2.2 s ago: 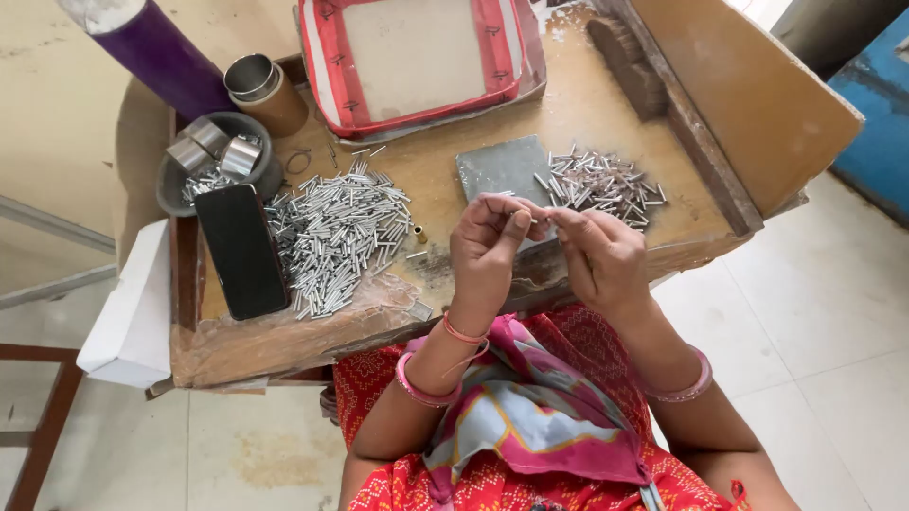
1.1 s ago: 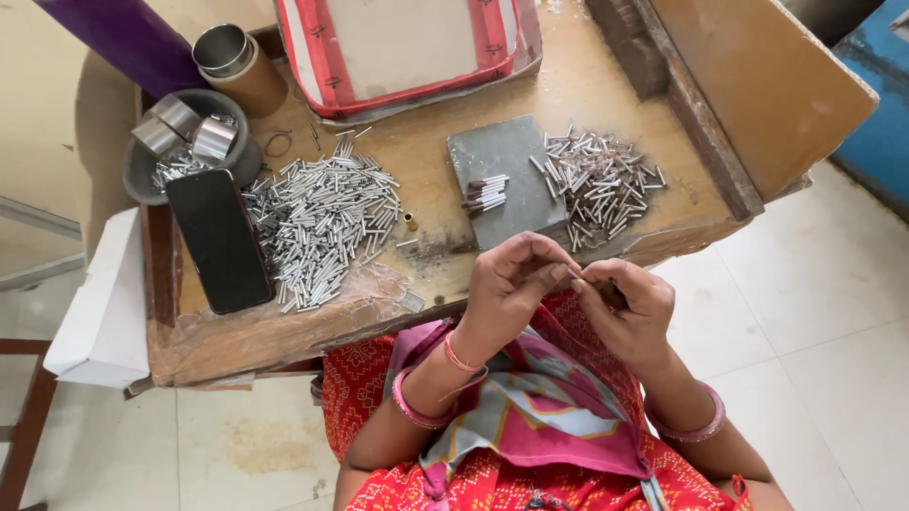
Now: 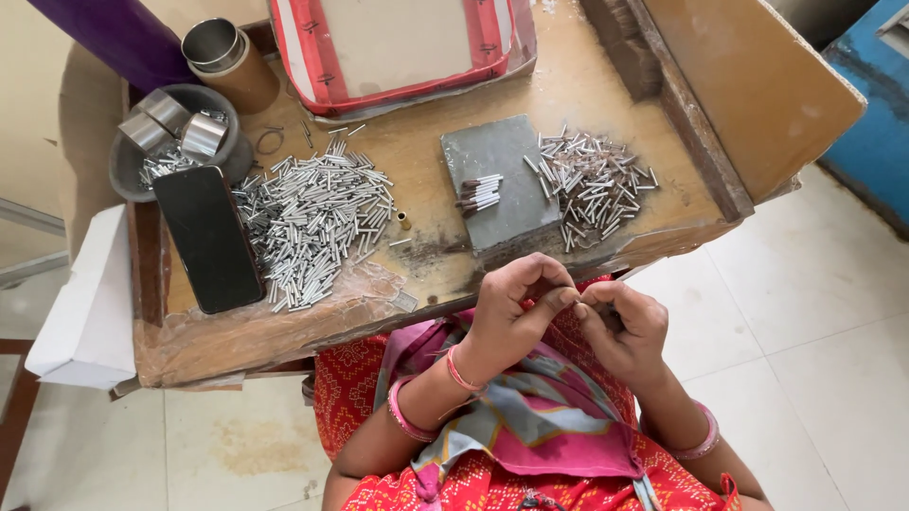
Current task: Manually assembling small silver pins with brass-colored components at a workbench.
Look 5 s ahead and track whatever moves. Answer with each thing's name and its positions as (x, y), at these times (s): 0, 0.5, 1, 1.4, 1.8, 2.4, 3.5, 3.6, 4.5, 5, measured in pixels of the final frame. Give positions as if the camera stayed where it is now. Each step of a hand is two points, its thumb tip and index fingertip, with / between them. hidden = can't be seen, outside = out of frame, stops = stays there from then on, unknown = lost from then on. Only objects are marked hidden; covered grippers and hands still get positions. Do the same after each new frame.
thin dark rod tool: (611, 315) (610, 271) (608, 226) hidden hidden hidden (584, 298) (595, 300) (612, 323) (628, 327)
silver tube with brown bristles: (577, 297) (533, 241) (479, 211) hidden hidden hidden hidden hidden hidden hidden
silver tube with brown bristles: hidden (583, 231) (573, 211) (570, 214) (547, 215) (574, 254) (556, 272) (556, 274) (578, 303) (546, 289)
left hand: (572, 294)/(568, 287) (528, 245)/(525, 239) (573, 219)/(564, 187) (556, 206)/(556, 207) (536, 208)/(536, 206) (560, 242)/(559, 243) (546, 266)/(545, 259) (545, 263)/(544, 257) (573, 299)/(570, 286) (541, 294)/(535, 286)
right hand: (580, 302)/(587, 299) (590, 230)/(594, 228) (579, 213)/(584, 210) (645, 176)/(635, 160) (565, 223)/(558, 204) (618, 222)/(609, 200) (563, 281)/(556, 251) (570, 286)/(562, 267) (580, 309)/(586, 302) (551, 334)/(542, 310)

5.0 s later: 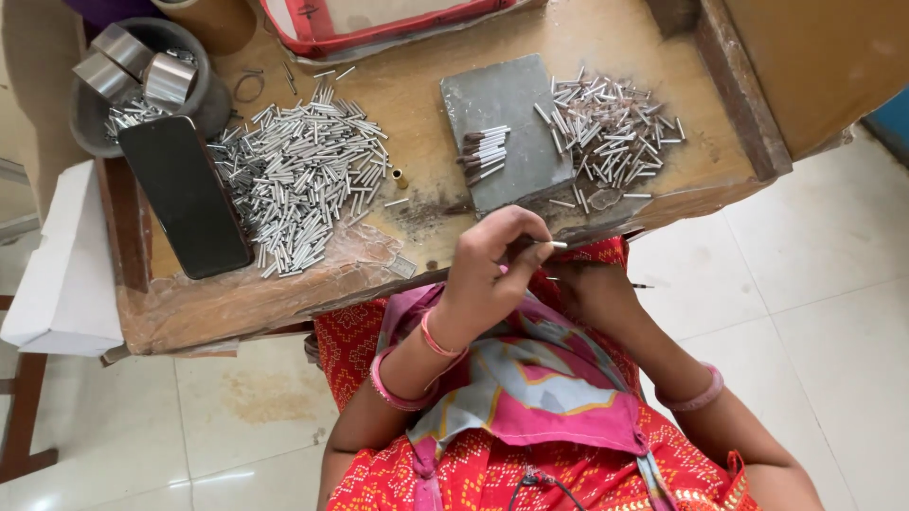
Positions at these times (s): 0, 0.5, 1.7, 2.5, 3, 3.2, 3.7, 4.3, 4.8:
thin dark rod tool: (639, 285) hidden hidden hidden hidden hidden hidden (606, 287) (615, 281)
silver tube with brown bristles: (555, 246) (528, 220) (508, 168) (513, 177) stops
silver tube with brown bristles: hidden hidden hidden (581, 257) (596, 266) (593, 268) (555, 239) (560, 247) (583, 267)
left hand: (549, 251)/(543, 242) (516, 222)/(510, 217) (499, 178)/(495, 170) (582, 265)/(584, 256) (578, 256)/(578, 254) (583, 262)/(579, 259) (542, 233)/(543, 226) (544, 241)/(545, 234) (573, 259)/(573, 253)
right hand: (557, 291)/(548, 267) (533, 293)/(539, 292) (534, 280)/(539, 280) (594, 259)/(601, 253) (683, 256)/(688, 195) (632, 227)/(626, 186) (582, 254)/(574, 226) (580, 269)/(571, 246) (581, 270)/(595, 264)

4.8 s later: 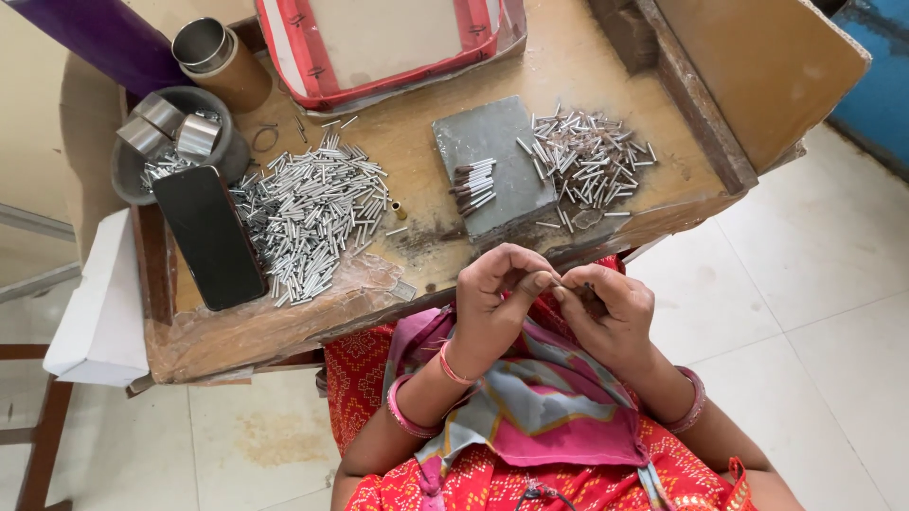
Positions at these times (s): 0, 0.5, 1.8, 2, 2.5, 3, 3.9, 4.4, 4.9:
thin dark rod tool: (589, 295) hidden (656, 259) (651, 258) (647, 246) (643, 231) (609, 272) (594, 291) (604, 296)
silver tube with brown bristles: (558, 284) (558, 289) (478, 197) hidden hidden hidden hidden hidden hidden
silver tube with brown bristles: (548, 224) (548, 224) (543, 234) (542, 236) (570, 242) (570, 253) (540, 261) (551, 269) (564, 277)
left hand: (548, 276)/(547, 271) (552, 283)/(550, 278) (475, 200)/(470, 177) (489, 168)/(477, 152) (563, 268)/(564, 254) (553, 237)/(555, 240) (536, 246)/(534, 247) (544, 253)/(538, 250) (553, 261)/(553, 260)
right hand: (558, 287)/(569, 280) (558, 295)/(562, 290) (557, 234)/(554, 225) (550, 238)/(557, 227) (575, 237)/(570, 240) (643, 235)/(624, 208) (566, 267)/(557, 248) (569, 273)/(565, 258) (572, 281)/(582, 280)

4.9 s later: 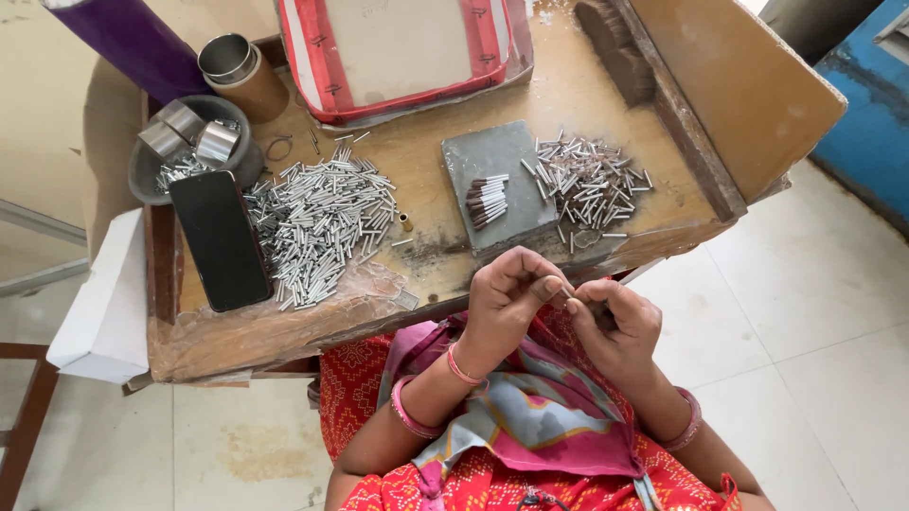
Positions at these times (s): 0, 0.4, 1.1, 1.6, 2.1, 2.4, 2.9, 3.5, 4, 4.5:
thin dark rod tool: (602, 314) (614, 331) (603, 323) (655, 281) (646, 263) (640, 248) (618, 277) (599, 303) (611, 313) (614, 347)
silver tube with brown bristles: (567, 292) (576, 295) (574, 304) (490, 211) hidden hidden hidden hidden hidden hidden
silver tube with brown bristles: (560, 233) (560, 233) (560, 233) (561, 234) (579, 218) (603, 264) (543, 240) (555, 273) (570, 293) (572, 304)
left hand: (554, 278)/(555, 278) (568, 294)/(570, 287) (571, 293)/(562, 289) (495, 220)/(491, 204) (572, 216)/(570, 209) (592, 260)/(591, 262) (535, 228)/(535, 224) (546, 267)/(547, 262) (561, 287)/(564, 284) (569, 297)/(568, 290)
right hand: (572, 298)/(581, 298) (577, 298)/(580, 295) (579, 306)/(585, 302) (561, 237)/(570, 234) (580, 218)/(585, 212) (631, 218)/(619, 189) (564, 253)/(549, 222) (573, 291)/(563, 273) (577, 301)/(587, 296) (577, 318)/(582, 313)

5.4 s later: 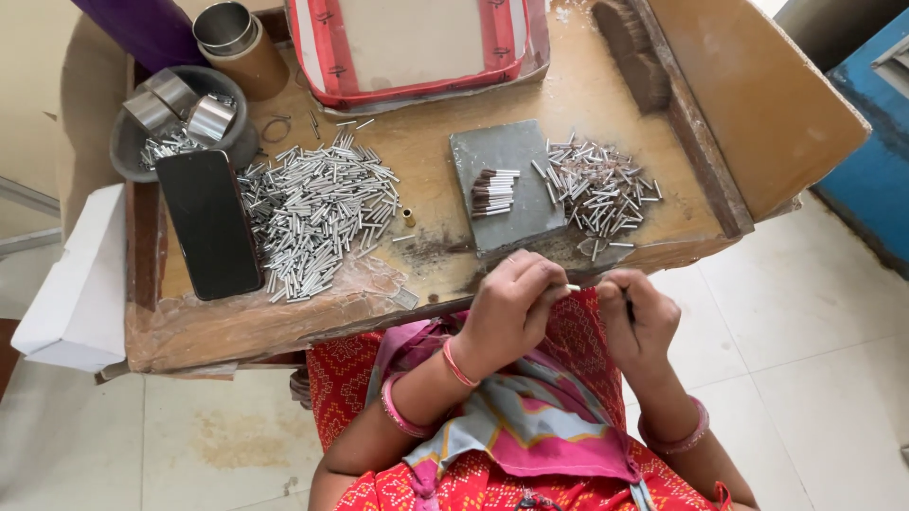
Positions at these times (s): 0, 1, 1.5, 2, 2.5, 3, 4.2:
thin dark rod tool: (629, 307) (638, 279) (626, 294) (617, 308) (608, 319) (603, 341) (606, 335)
silver tube with brown bristles: hidden (606, 310) (566, 277) (550, 269) (579, 297) (575, 309) (584, 310)
left hand: (561, 289)/(559, 282) (594, 308)/(590, 307) (556, 269)/(553, 267) (542, 263)/(538, 258) (568, 290)/(572, 288) (564, 297)/(566, 294) (583, 304)/(577, 298)
right hand: (604, 281)/(606, 282) (645, 299)/(629, 259) (581, 289)/(572, 255) (580, 302)/(565, 279) (581, 301)/(590, 294) (577, 312)/(577, 310) (583, 313)/(585, 309)

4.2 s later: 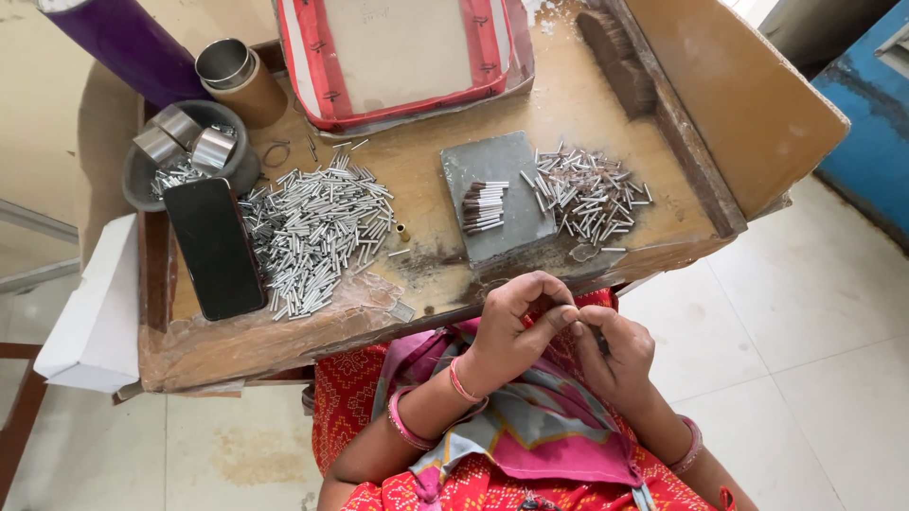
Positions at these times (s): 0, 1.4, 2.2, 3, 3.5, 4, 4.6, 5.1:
silver tube with brown bristles: hidden (592, 286) (616, 325) (566, 303) (578, 311) (571, 320) (571, 323) (565, 330)
left hand: (574, 311)/(567, 305) (585, 298)/(579, 274) (607, 332)/(601, 329) (557, 291)/(552, 292) (567, 313)/(570, 305) (559, 313)/(562, 312) (563, 321)/(556, 317) (558, 319)/(553, 315)
right hand: (577, 320)/(579, 316) (599, 286)/(597, 282) (640, 313)/(634, 286) (568, 310)/(564, 268) (575, 321)/(576, 302) (574, 327)/(583, 323) (574, 333)/(578, 317) (570, 334)/(571, 327)

